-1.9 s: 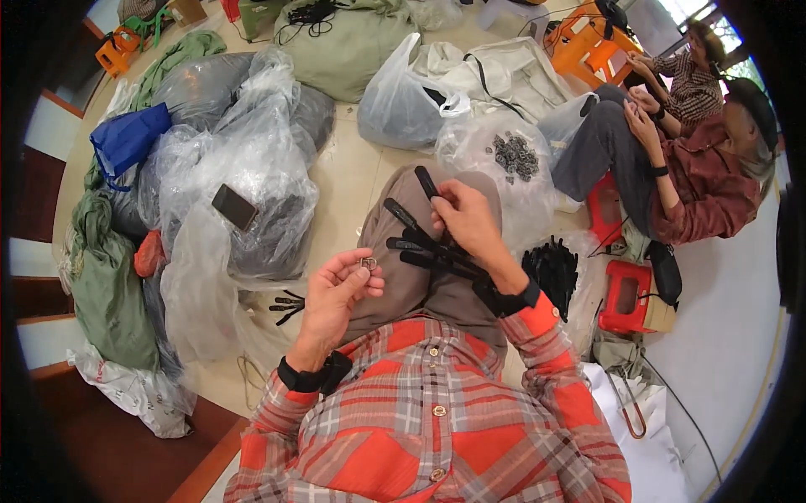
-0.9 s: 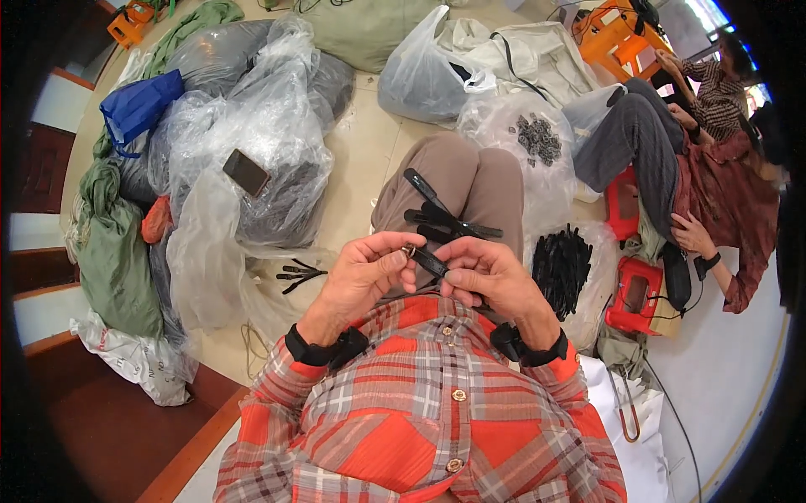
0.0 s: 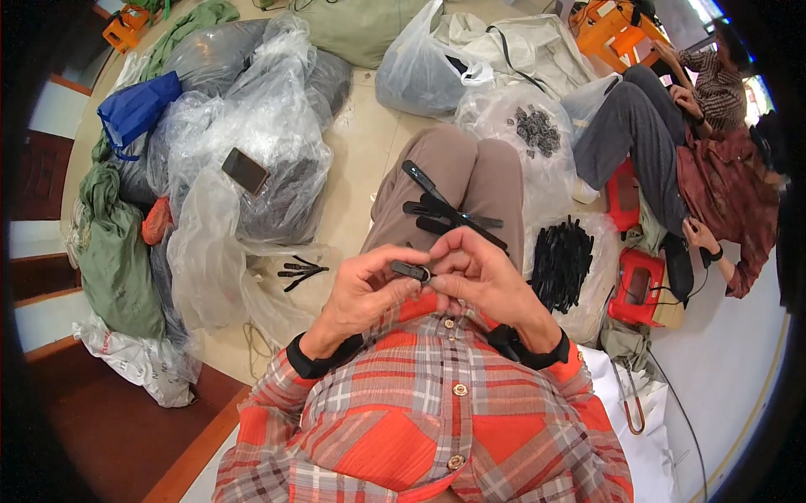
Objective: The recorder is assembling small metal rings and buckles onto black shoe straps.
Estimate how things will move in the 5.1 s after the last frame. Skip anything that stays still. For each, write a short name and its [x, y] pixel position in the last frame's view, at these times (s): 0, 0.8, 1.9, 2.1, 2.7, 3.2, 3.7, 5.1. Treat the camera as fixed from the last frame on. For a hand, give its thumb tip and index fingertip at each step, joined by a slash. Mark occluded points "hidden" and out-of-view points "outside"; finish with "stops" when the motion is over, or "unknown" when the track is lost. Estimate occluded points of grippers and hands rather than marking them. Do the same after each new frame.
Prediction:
black shoe strap: [418, 273] [417, 329] [416, 338] [417, 340] [411, 313] [431, 305] stops
small metal buckle: [424, 274] [428, 332] [426, 338] [428, 340] [424, 324] [420, 311] [417, 315] [425, 312]
left hand: [413, 281]/[420, 257] [418, 340]/[423, 320] [417, 349]/[422, 327] [420, 352]/[425, 330] [424, 324]/[419, 310] [420, 321]/[423, 303] [407, 320]/[420, 306] [415, 312]/[424, 302]
right hand: [438, 277]/[436, 264] [436, 332]/[430, 329] [435, 340]/[430, 339] [435, 340]/[429, 339] [415, 323]/[428, 309] [442, 291]/[432, 306] [439, 297]/[430, 308] [436, 307]/[432, 308]

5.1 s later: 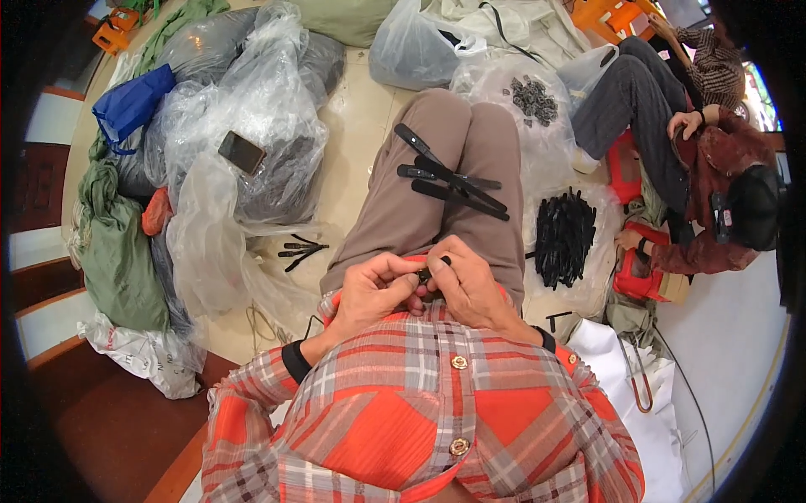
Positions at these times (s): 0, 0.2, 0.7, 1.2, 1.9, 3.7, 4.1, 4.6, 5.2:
black shoe strap: [431, 270] [438, 275] [411, 270] [413, 294] [409, 302] [418, 280] [428, 274] stops
small metal buckle: [422, 275] [419, 268] [412, 271] [423, 296] [422, 305] [420, 280] stops
left hand: [412, 276]/[421, 266] [406, 270]/[415, 259] [406, 281]/[414, 263] [412, 307]/[420, 284] [413, 316]/[417, 296] [421, 291]/[420, 277] [422, 287]/[422, 270] [410, 285]/[420, 269] [410, 276]/[415, 272]
right hand: [432, 268]/[429, 270] [432, 270]/[433, 262] [430, 277]/[426, 285] [432, 299]/[428, 306] [434, 307]/[429, 309] [425, 287]/[437, 265] [433, 267]/[428, 279] [435, 261]/[430, 280] [430, 265]/[424, 282]

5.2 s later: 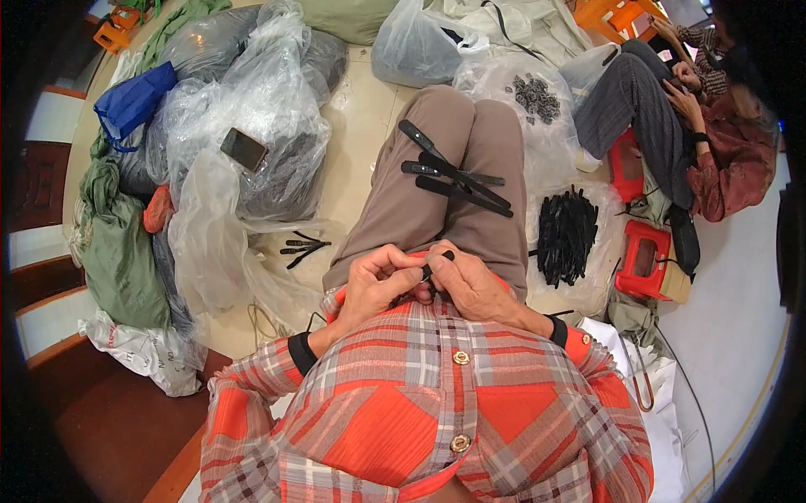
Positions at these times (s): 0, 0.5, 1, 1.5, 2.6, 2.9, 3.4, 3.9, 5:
black shoe strap: [431, 268] [436, 268] [436, 262] [430, 255] hidden hidden hidden hidden [442, 231]
small metal buckle: [423, 273] [428, 273] [427, 267] hidden hidden hidden hidden hidden [433, 236]
left hand: [415, 270]/[420, 266] [421, 272]/[428, 267] [419, 267]/[424, 261] [422, 258]/[427, 251] [429, 264]/[440, 270] [431, 264]/[441, 271] [431, 255]/[438, 260] [435, 261]/[442, 269] [429, 237]/[431, 234]
right hand: [435, 259]/[429, 277] [447, 251]/[444, 277] [447, 249]/[443, 278] [429, 254]/[437, 262] [424, 246]/[435, 248] [423, 250]/[443, 256] [425, 241]/[442, 246] [428, 245]/[450, 260] [446, 214]/[448, 255]

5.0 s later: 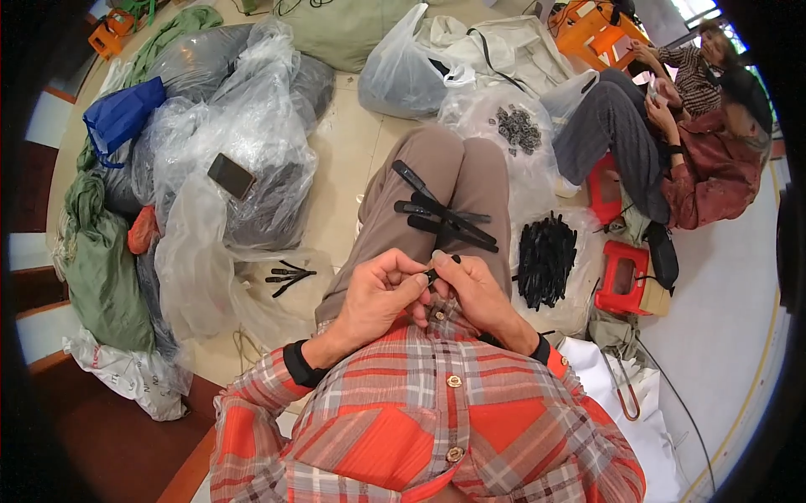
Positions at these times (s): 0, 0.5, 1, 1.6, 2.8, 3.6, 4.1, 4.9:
black shoe strap: [435, 273] [431, 278] [427, 284] [414, 277] [426, 288] [426, 293] [414, 290] [408, 276]
left hand: [422, 279]/[424, 276] [420, 293]/[421, 288] [420, 288]/[425, 280] [421, 287]/[420, 274] [426, 282]/[424, 279] [426, 295]/[422, 278] [426, 303]/[426, 290] [409, 278]/[401, 264]
right hand: [439, 257]/[440, 295] [420, 304]/[434, 298] [428, 289]/[436, 277] [431, 290]/[422, 265] [427, 276]/[425, 279] [438, 282]/[424, 301] [431, 294]/[422, 304] [410, 274]/[407, 269]

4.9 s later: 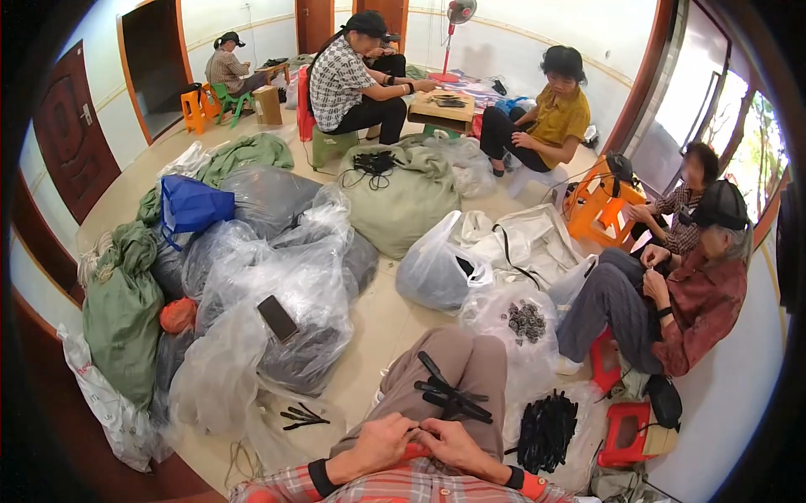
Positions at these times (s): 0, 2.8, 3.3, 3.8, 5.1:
small metal buckle: hidden hidden hidden [526, 331] [531, 353]
left hand: [417, 434]/[413, 423] [381, 378]/[381, 369] [397, 374]/[398, 368] [388, 370]/[388, 363] [444, 380]/[447, 372]
right hand: [419, 432]/[416, 429] [558, 332]/[564, 331] [514, 336]/[521, 333] [531, 328]/[533, 327] [546, 354]/[537, 356]

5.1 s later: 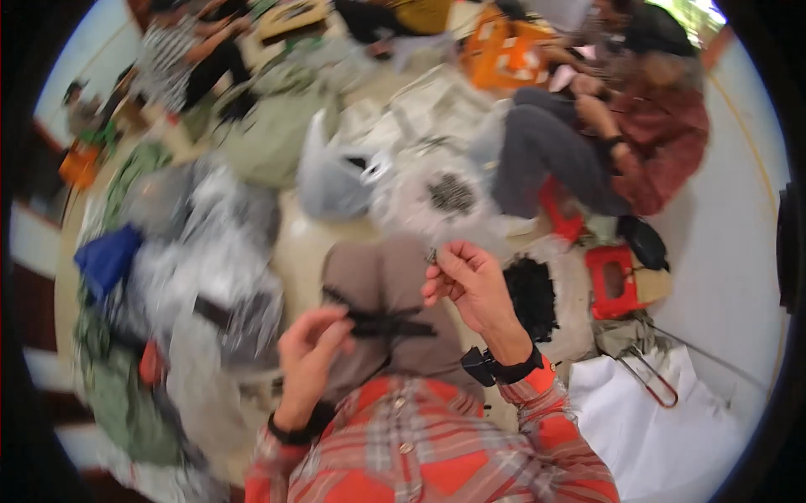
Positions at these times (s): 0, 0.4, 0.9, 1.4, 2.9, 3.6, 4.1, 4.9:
black shoe strap: [390, 324] [390, 324] [390, 324] [375, 322] [349, 400] [366, 428] [367, 428] [346, 424]
small metal buckle: [432, 254] [337, 349] [341, 370] [319, 365] [355, 398] [372, 428] [374, 428] hidden
left hand: [341, 326]/[341, 314] [336, 358]/[332, 336] [341, 379]/[339, 360] [319, 373]/[318, 360] [351, 406]/[349, 389] [368, 437]/[365, 421] [371, 439]/[368, 421] [364, 425]/[360, 412]
right hand: [452, 250]/[443, 254] [347, 340]/[344, 341] [345, 369]/[347, 366] [385, 329]/[378, 314] [360, 398]/[360, 381] [375, 429]/[372, 429] [378, 431]/[380, 436] [366, 426]/[371, 428]

